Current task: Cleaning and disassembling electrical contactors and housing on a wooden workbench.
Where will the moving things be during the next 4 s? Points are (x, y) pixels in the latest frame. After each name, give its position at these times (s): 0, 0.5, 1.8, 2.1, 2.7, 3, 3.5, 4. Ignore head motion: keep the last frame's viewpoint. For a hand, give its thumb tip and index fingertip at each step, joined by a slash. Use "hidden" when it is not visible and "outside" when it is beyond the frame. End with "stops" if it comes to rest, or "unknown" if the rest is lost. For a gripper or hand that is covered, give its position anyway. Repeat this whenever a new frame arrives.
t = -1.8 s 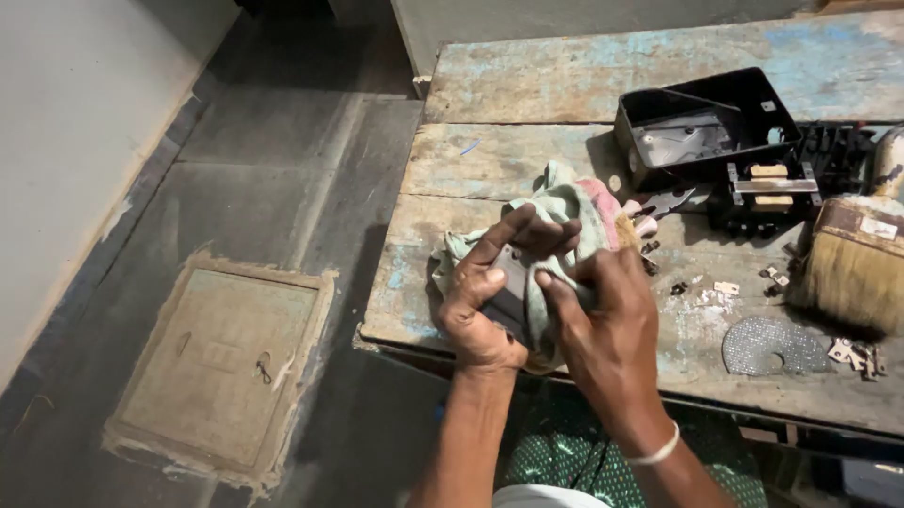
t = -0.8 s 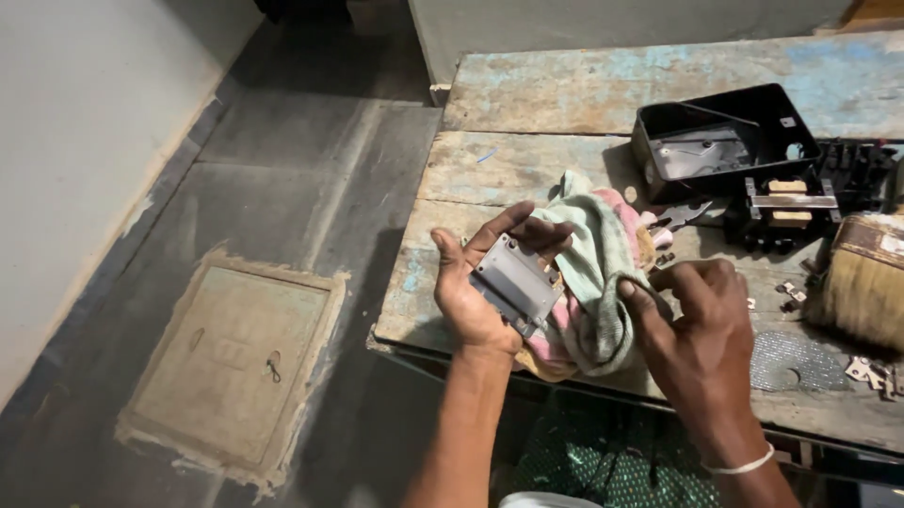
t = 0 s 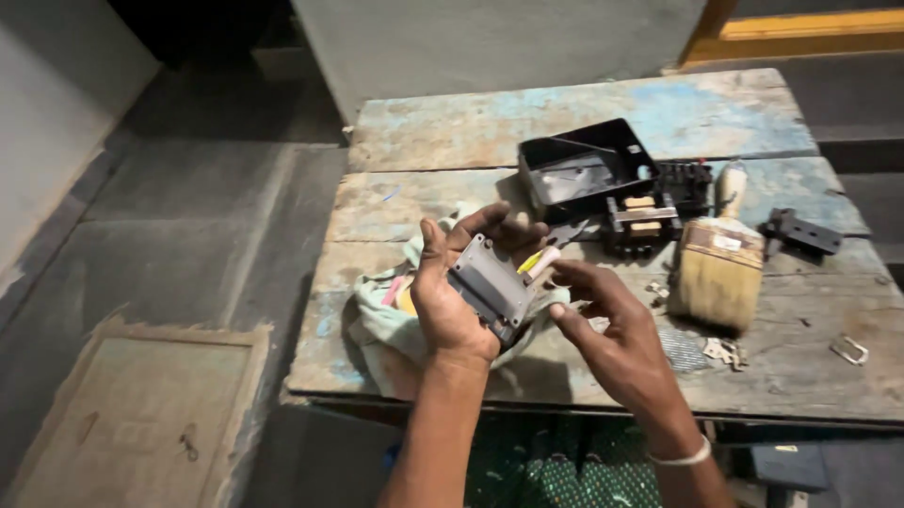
grey metal base plate: (490, 286) (596, 286) (634, 282) (638, 296) (647, 312) (681, 306) (692, 277) (690, 263)
left hand: (416, 225)/(500, 210) (546, 219)/(620, 217) (608, 266)/(616, 256) (616, 280)/(625, 270) (623, 300)/(630, 296) (629, 266)/(622, 246) (658, 268)/(663, 265) (700, 273)/(650, 240)
right hand: (551, 318)/(557, 268) (595, 340)/(621, 271) (643, 329)/(698, 253) (684, 302)/(671, 284) (681, 324)/(669, 311) (721, 318)/(706, 302) (737, 289)/(726, 280) (725, 287)/(714, 268)

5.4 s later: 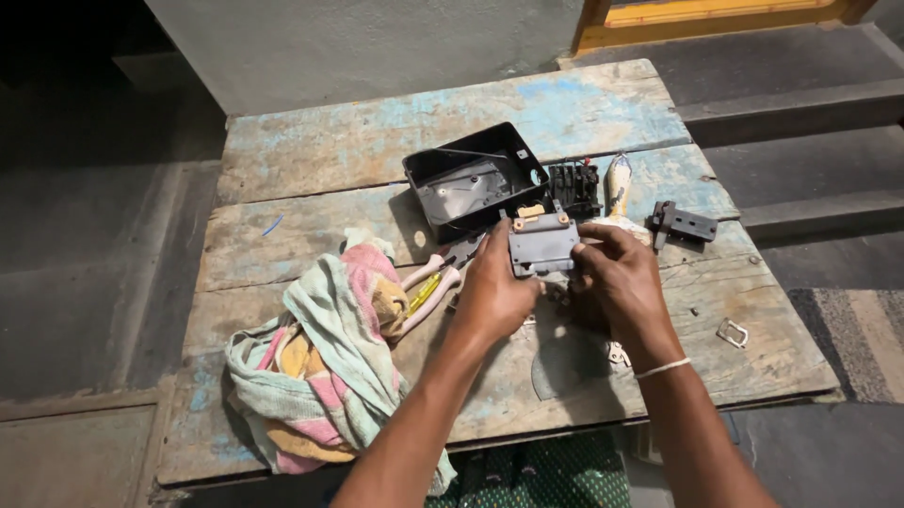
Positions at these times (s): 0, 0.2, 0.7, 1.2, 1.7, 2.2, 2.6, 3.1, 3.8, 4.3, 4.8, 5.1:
grey metal base plate: (542, 246) (541, 231) (537, 224) (536, 221) (537, 220) (537, 221) (539, 223) (546, 232) (543, 258) (542, 296) (540, 351) (554, 382)
black contactor body with coil: (531, 213) (531, 213) (531, 213) (531, 213) (531, 213) (531, 213) (558, 237) (564, 232) (580, 253) (606, 464) outside hidden
left hand: (534, 282)/(499, 214) (527, 265)/(502, 208) (525, 253)/(500, 203) (526, 250)/(496, 199) (528, 251)/(495, 197) (522, 257)/(494, 198) (520, 232)/(497, 213) (526, 248)/(505, 219) (544, 262)/(515, 219) (533, 297)/(525, 257) (534, 338)/(535, 315) (546, 363)/(547, 336)
right hand: (576, 248)/(577, 232) (572, 248)/(576, 220) (561, 239)/(568, 206) (557, 235)/(567, 201) (565, 250)/(559, 186) (562, 253)/(556, 188) (563, 226)/(561, 201) (570, 234)/(569, 199) (572, 258)/(571, 218) (581, 303)/(584, 254) (582, 357)/(586, 312) (582, 458)/(603, 347)

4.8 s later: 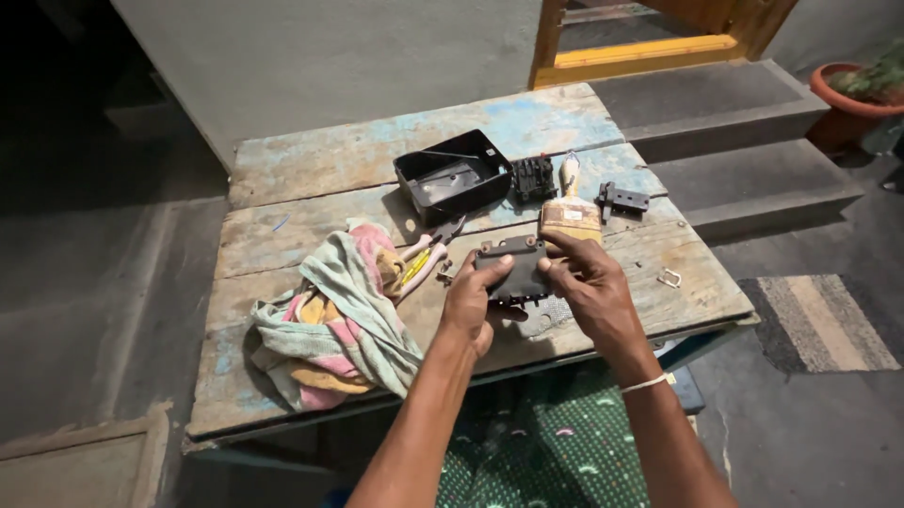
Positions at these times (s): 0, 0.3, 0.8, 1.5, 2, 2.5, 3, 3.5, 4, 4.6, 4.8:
grey metal base plate: (513, 270) (523, 281) (532, 298) (534, 295) (518, 276) (517, 252) (516, 253) (518, 255) (513, 256) (512, 248) (514, 247)
black contactor body with coil: (514, 295) (518, 313) (532, 335) (529, 333) (510, 310) (511, 275) (512, 232) (514, 232) (510, 232) (504, 272) (506, 272)
left hand: (507, 258)/(508, 248) (517, 269)/(517, 258) (526, 294)/(530, 279) (528, 294)/(512, 277) (518, 275)/(501, 251) (519, 256)/(504, 233) (516, 256)/(500, 236) (518, 262)/(500, 235) (514, 264)/(495, 237) (511, 248)/(496, 231) (514, 248)/(496, 230)
right hand: (542, 265)/(543, 236) (544, 315)/(555, 249) (562, 347)/(566, 271) (563, 345)/(564, 265) (542, 318)/(548, 244) (535, 290)/(545, 208) (534, 285)/(539, 222) (538, 283)/(542, 221) (532, 285)/(541, 226) (607, 237)/(618, 227) (576, 262)/(614, 241)

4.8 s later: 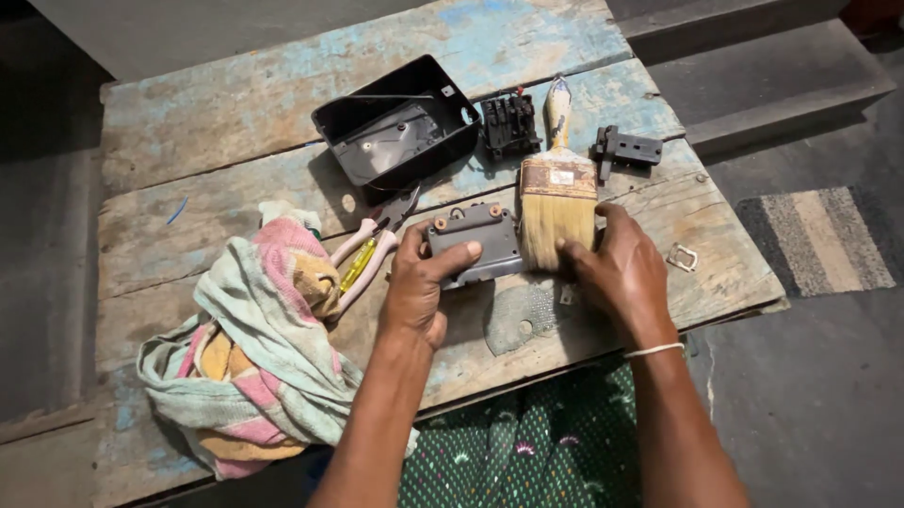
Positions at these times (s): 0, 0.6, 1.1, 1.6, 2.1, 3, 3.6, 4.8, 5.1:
grey metal base plate: (475, 244) (483, 260) (491, 262) (498, 265) (501, 266) (502, 265) (501, 265) (496, 261) (493, 260)
black contactor body with coil: (466, 278) (479, 294) (486, 296) (493, 299) (493, 299) (496, 299) (493, 301) (489, 298) (487, 295)
wide paintbrush: (558, 181) (590, 152) stops
left hand: (473, 249)/(452, 218) (483, 266)/(460, 233) (491, 268)/(468, 234) (498, 270)/(477, 238) (501, 271)/(478, 236) (503, 269)/(480, 239) (502, 272)/(478, 240) (493, 267)/(473, 237) (490, 267)/(468, 239)
right hand: (556, 246)/(603, 213) (638, 182)/(653, 167) (648, 187)/(660, 184) (575, 247)/(577, 235) (565, 250)/(570, 235) (565, 248)/(570, 234) (556, 246)/(563, 246) (582, 236)/(573, 222) (583, 247)/(586, 239)

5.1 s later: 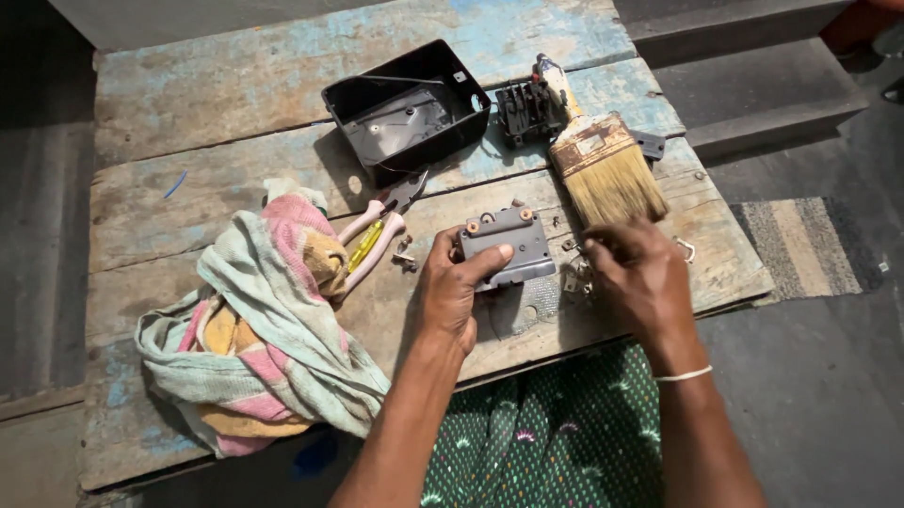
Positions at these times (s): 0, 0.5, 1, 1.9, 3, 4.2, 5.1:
grey metal base plate: (507, 248) (506, 249) (505, 248) (507, 251) (508, 251) (520, 263) (528, 257)
black contactor body with coil: (500, 282) (500, 283) (501, 282) hidden hidden (509, 239) (516, 229)
left hand: (505, 254)/(482, 227) (507, 258)/(483, 230) (504, 255)/(480, 228) (507, 255)/(483, 228) (500, 256)/(487, 230) (515, 270)/(503, 227) (527, 255)/(509, 225)
right hand: (593, 239)/(596, 232) (563, 224)/(566, 209) (557, 222)/(565, 217) (538, 223)/(540, 209) (596, 228)/(596, 227) (591, 256)/(579, 245) (568, 266)/(570, 234)

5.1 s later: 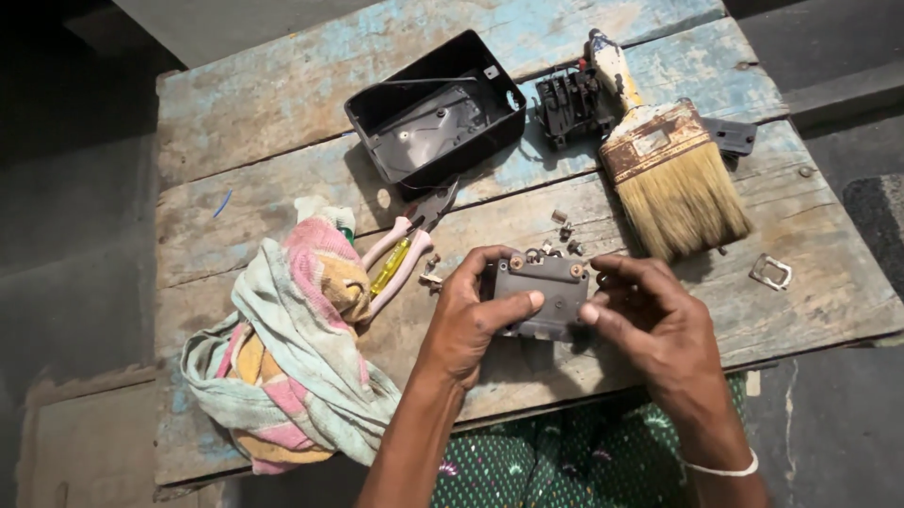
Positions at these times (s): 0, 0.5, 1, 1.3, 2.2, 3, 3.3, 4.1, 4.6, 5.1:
grey metal base plate: (541, 296) (541, 299) (549, 304) (543, 306) (542, 306) (539, 302) (521, 296) (502, 300) (503, 298) (539, 290)
black contactor body with coil: (525, 265) (510, 273) (500, 279) (495, 281) (493, 281) (491, 280) (487, 282) (484, 286) (485, 285) (508, 268)
left hand: (535, 300)/(521, 257) (533, 301)/(521, 260) (529, 301)/(518, 258) (533, 303)/(518, 259) (530, 302)/(519, 260) (529, 298)/(516, 258) (526, 297)/(512, 260) (517, 307)/(507, 262) (520, 304)/(509, 259) (542, 298)/(525, 245)
right hand: (589, 309)/(596, 265) (561, 353)/(578, 256) (568, 355)/(588, 268) (563, 356)/(578, 267) (561, 357)/(578, 267) (609, 279)/(594, 254) (519, 284)/(507, 259) (492, 296)/(480, 276) (493, 291)/(489, 271) (509, 282)/(513, 266)

